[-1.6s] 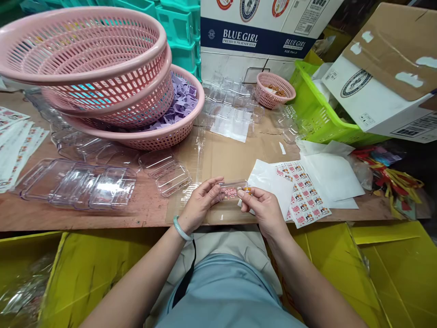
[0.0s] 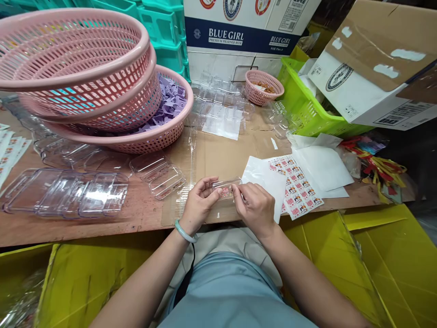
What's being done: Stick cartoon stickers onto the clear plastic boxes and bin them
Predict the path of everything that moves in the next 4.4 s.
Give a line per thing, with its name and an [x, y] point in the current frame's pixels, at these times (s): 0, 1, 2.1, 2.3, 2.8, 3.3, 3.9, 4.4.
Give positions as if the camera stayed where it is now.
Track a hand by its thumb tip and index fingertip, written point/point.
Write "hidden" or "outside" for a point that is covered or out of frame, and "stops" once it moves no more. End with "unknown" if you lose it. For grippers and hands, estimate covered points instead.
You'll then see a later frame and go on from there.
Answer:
clear plastic box: [225, 189] [201, 192] [167, 184] stops
nearly empty white sticker backing sheet: [265, 182] [265, 182] [265, 182] [265, 182] [263, 184] [257, 207] [246, 216] [243, 215]
cartoon sticker: [227, 191] [200, 198] hidden hidden hidden hidden hidden hidden
cartoon sticker: hidden hidden hidden hidden [281, 167] [265, 175] hidden hidden
left hand: [222, 190]/[217, 180] [193, 203]/[188, 184] [219, 159]/[206, 151] [213, 145]/[204, 142] [228, 167]/[225, 155] [255, 191]/[252, 179] [248, 193]/[252, 192] [245, 189]/[250, 189]
right hand: [235, 189]/[236, 199] [207, 197]/[206, 169] [225, 169]/[219, 167] [223, 175]/[216, 174] [260, 218]/[252, 198] [265, 255]/[259, 228] [249, 196]/[243, 188] [246, 195]/[243, 186]

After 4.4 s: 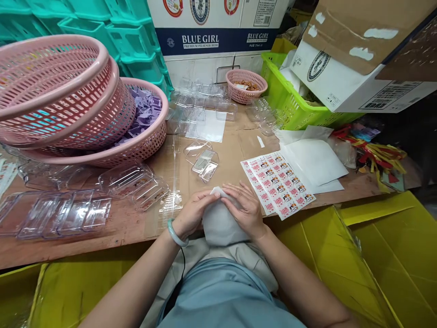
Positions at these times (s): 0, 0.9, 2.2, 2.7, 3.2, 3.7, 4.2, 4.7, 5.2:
clear plastic box: [206, 164] [206, 164] [206, 164] [210, 175] [213, 188] [211, 189] stops
nearly empty white sticker backing sheet: [223, 220] [218, 222] [240, 170] stops
cartoon sticker: hidden hidden [228, 181] [230, 166] [215, 189] [210, 190] stops
left hand: [221, 194]/[229, 192] [216, 196]/[223, 197] [220, 180]/[226, 184] [211, 186]/[205, 168] [209, 204]/[211, 178] [208, 204]/[211, 177] [208, 204]/[211, 177] [209, 204]/[212, 177] [209, 195]/[212, 179]
right hand: [225, 199]/[221, 191] [220, 199]/[215, 193] [240, 174]/[238, 171] [231, 164]/[231, 165] [215, 186]/[218, 188] [208, 187]/[213, 190] stops

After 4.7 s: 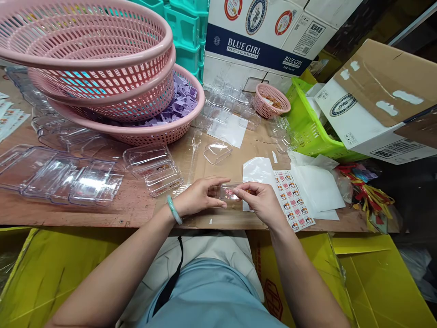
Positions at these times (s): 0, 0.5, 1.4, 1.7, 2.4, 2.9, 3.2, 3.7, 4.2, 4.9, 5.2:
clear plastic box: [230, 191] [229, 189] [232, 189] [231, 190] [210, 204] [194, 187] [192, 185] [186, 194] stops
clear plastic box: [218, 151] [218, 151] [218, 151] [218, 151] [218, 151] [218, 151] [212, 158] [215, 171] stops
nearly empty white sticker backing sheet: [258, 177] [258, 177] [258, 177] [258, 177] [258, 177] [258, 177] [258, 177] [262, 188] [242, 232] [264, 219] [316, 183]
cartoon sticker: [234, 193] [232, 194] [236, 192] [237, 193] [214, 211] hidden hidden hidden hidden hidden hidden
left hand: [228, 206]/[233, 180] [231, 197]/[232, 182] [233, 191]/[231, 182] [231, 194]/[229, 183] [206, 218]/[212, 196] [189, 199]/[197, 185] [205, 200]/[215, 182] [271, 184]/[263, 160] [254, 193]/[254, 181] [268, 197]/[269, 185] [298, 221]/[306, 200]
right hand: [233, 189]/[233, 192] [233, 189]/[232, 194] [249, 187]/[249, 179] [233, 189]/[243, 179] [219, 214]/[220, 182] [222, 175]/[205, 151] [226, 165]/[212, 144] [266, 202]/[272, 186] [248, 214]/[259, 195] [273, 201]/[271, 192] [335, 180]/[343, 173]

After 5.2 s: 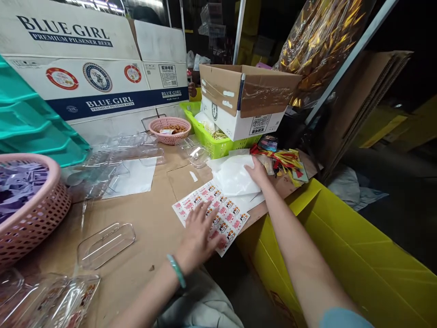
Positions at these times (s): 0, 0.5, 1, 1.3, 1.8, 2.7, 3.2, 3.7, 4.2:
clear plastic box: [106, 245] [106, 245] [106, 245] [106, 245] [106, 245] [106, 245] [106, 241] [142, 252] [142, 260]
full cartoon sticker sheet: [213, 215] [185, 228] [170, 229] [157, 225] [177, 211] stops
cartoon sticker: hidden hidden hidden hidden [182, 235] [135, 237] [137, 222] [127, 244] [134, 267]
left hand: [220, 233]/[218, 207] [179, 267]/[179, 238] [150, 264]/[151, 276] [158, 255]/[162, 261] [182, 234]/[185, 242] [119, 243]/[131, 246] [91, 259]/[97, 227] [129, 280]/[139, 241] [124, 293]/[138, 244]
right hand: [244, 166]/[248, 156] [198, 271]/[182, 240] [172, 267]/[157, 262] [165, 264]/[159, 254] [188, 239]/[182, 234] [147, 241]/[159, 208] [135, 219]/[140, 218] [124, 242]/[131, 242] [123, 264]/[138, 265]

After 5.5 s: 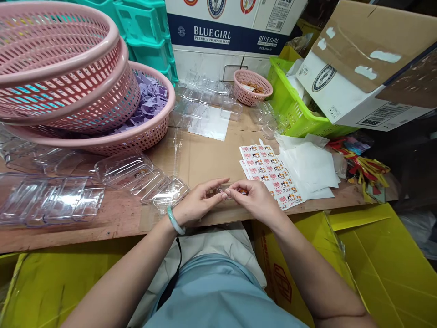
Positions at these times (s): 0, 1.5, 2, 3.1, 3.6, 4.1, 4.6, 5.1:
clear plastic box: [226, 193] [227, 194] [185, 164] [164, 157] stops
clear plastic box: hidden hidden hidden [221, 164] [216, 169] [216, 180] [217, 184] [208, 178]
full cartoon sticker sheet: [264, 168] [264, 168] [264, 168] [264, 168] [264, 168] [264, 168] [264, 168] [262, 178]
left hand: [229, 195]/[231, 180] [229, 199]/[227, 181] [187, 174]/[190, 157] [216, 174]/[217, 143] [220, 159]/[208, 136] [226, 191]/[221, 170] [224, 192]/[223, 170] [252, 206]/[248, 198]
right hand: [228, 191]/[227, 198] [240, 187]/[237, 181] [201, 163]/[197, 149] [236, 160]/[233, 163] [221, 178]/[226, 151] [237, 168]/[237, 144] [232, 186]/[222, 167] [258, 208]/[256, 194]

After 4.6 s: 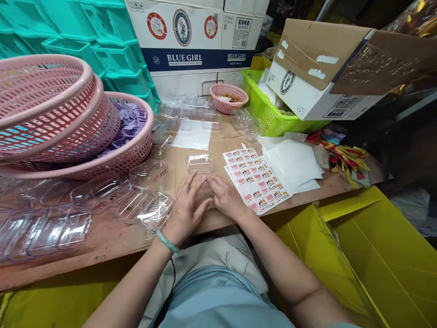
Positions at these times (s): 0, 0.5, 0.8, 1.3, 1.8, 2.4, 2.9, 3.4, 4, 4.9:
clear plastic box: [202, 192] [193, 188] [193, 188] [193, 188] [193, 188] [193, 188] [193, 188] [203, 202] [205, 209] [204, 207]
full cartoon sticker sheet: [248, 175] [245, 179] [245, 183] [242, 189] [243, 183] [259, 185] [259, 181] stops
cartoon sticker: hidden hidden hidden hidden hidden [278, 165] [224, 192] [217, 184] [204, 209] [201, 209]
left hand: [206, 199]/[202, 178] [235, 208]/[232, 201] [234, 201]/[227, 195] [240, 214]/[236, 217] [244, 206]/[247, 207] [243, 193]/[241, 186] [218, 190]/[222, 191] [191, 191]/[194, 190] [197, 220]/[197, 200] [196, 219]/[197, 198]
right hand: [215, 192]/[203, 175] [244, 209]/[241, 196] [238, 217]/[235, 198] [241, 224]/[234, 211] [244, 206]/[239, 197] [278, 172]/[275, 165] [230, 185]/[229, 181] [219, 177]/[221, 177] [206, 201]/[209, 203] [202, 203]/[205, 202]

